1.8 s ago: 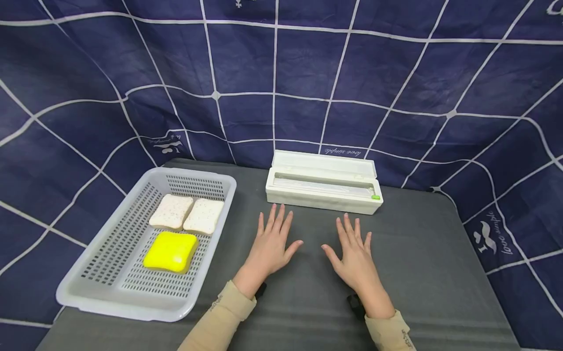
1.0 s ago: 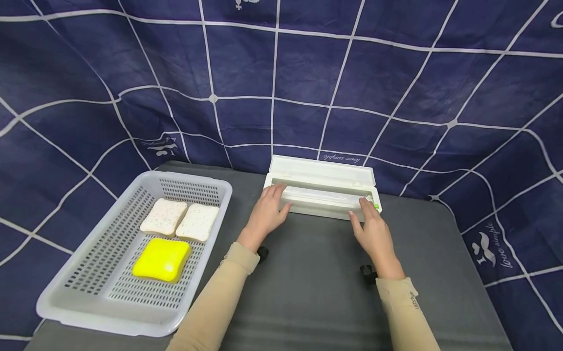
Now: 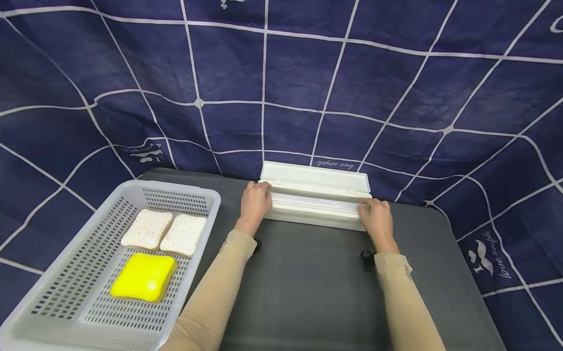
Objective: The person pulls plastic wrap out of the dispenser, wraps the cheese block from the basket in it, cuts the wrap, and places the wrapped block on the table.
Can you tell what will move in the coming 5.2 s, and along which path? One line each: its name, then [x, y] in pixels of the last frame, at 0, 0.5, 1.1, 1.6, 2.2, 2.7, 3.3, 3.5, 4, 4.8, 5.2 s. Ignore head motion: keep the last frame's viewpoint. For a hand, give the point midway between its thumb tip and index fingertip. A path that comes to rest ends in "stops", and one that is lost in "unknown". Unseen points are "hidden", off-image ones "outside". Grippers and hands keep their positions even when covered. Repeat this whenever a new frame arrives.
clear plastic wrap sheet: [314, 203] [316, 205] [316, 204] [316, 204] [315, 203] [317, 197] [321, 185] [323, 184] [326, 178] [334, 172] [341, 173]
left hand: [265, 190] [262, 192] [265, 191] [263, 188] [269, 186] [269, 176] [268, 159] [269, 151] [268, 136] [263, 112] [259, 103]
right hand: [361, 204] [363, 206] [364, 205] [365, 203] [360, 201] [366, 194] [379, 178] [385, 170] [401, 155] [430, 131] [450, 126]

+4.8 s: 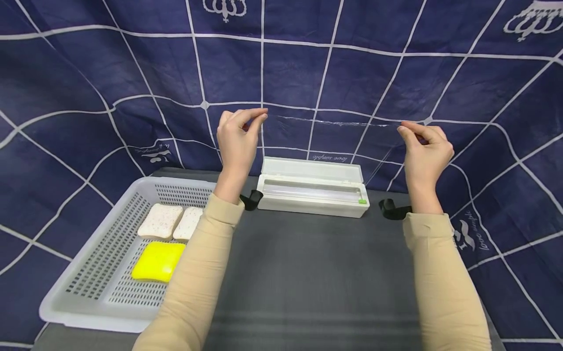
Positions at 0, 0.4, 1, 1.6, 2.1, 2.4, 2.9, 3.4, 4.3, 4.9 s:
clear plastic wrap sheet: [323, 156] [326, 153] [325, 171] [320, 215] [314, 243] [311, 251] [310, 251] [310, 251] [310, 255] [309, 259]
left hand: [262, 109] [259, 101] [251, 135] [245, 227] [247, 281] [248, 291] [251, 293] [252, 291] [246, 299] [220, 272]
right hand: [404, 120] [416, 114] [421, 157] [400, 256] [377, 297] [369, 305] [365, 304] [362, 301] [359, 309] [359, 310]

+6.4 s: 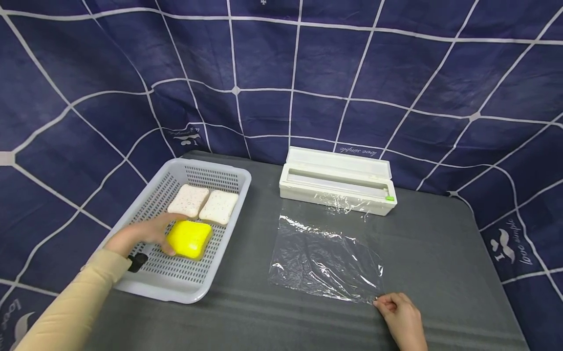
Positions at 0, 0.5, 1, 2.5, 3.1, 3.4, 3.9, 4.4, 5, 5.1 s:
yellow cheese block: [188, 239] [188, 239] [188, 239] [310, 241] [332, 253] stops
left hand: [172, 240] [173, 241] [173, 240] [296, 242] [322, 253] [322, 254] [322, 256] [314, 255] [278, 295] [278, 295]

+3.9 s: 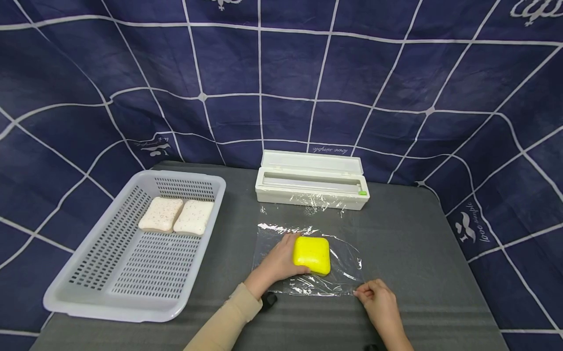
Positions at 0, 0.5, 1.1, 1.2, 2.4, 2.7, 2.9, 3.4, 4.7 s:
left hand: [302, 255] [294, 255] [261, 300] [260, 299] [259, 277] [258, 273] [259, 271] [259, 260] [261, 259]
right hand: [357, 298] [356, 297] [354, 296] [354, 296] [365, 287] [367, 282] [366, 279] [364, 271] [353, 269]

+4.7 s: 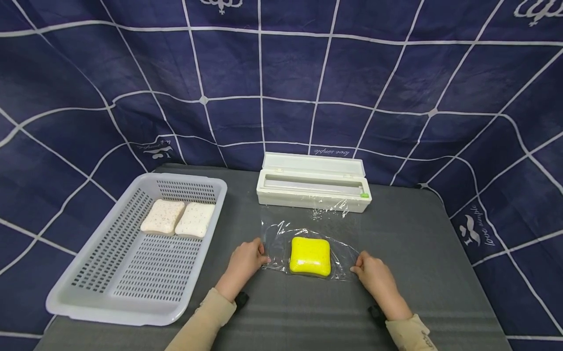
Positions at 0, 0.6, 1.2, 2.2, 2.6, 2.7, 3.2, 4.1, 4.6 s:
yellow cheese block: [310, 256] [310, 256] [310, 256] [310, 256] [311, 253] [312, 250] [312, 235] [311, 228] [311, 228]
clear plastic wrap sheet: [311, 243] [311, 243] [311, 242] [312, 239] [312, 237] [312, 235] [313, 226] [312, 221] [312, 221]
left hand: [262, 262] [262, 266] [268, 261] [288, 275] [287, 271] [287, 266] [289, 244] [286, 226] [288, 228]
right hand: [355, 272] [357, 274] [347, 274] [327, 278] [329, 271] [330, 267] [331, 248] [335, 229] [332, 231]

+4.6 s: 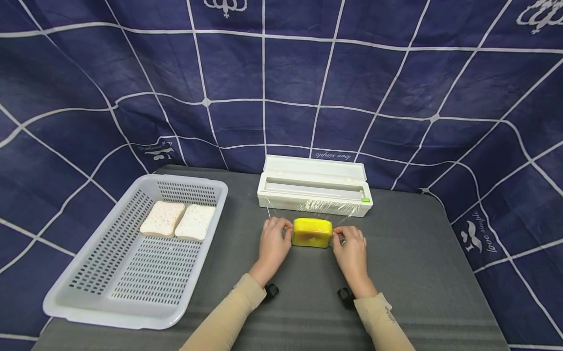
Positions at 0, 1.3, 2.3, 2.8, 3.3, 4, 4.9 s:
left hand: [288, 231] [292, 225] [291, 208] [330, 204] [342, 204] [361, 203] [357, 203]
right hand: [333, 235] [328, 228] [353, 212] [356, 203] stops

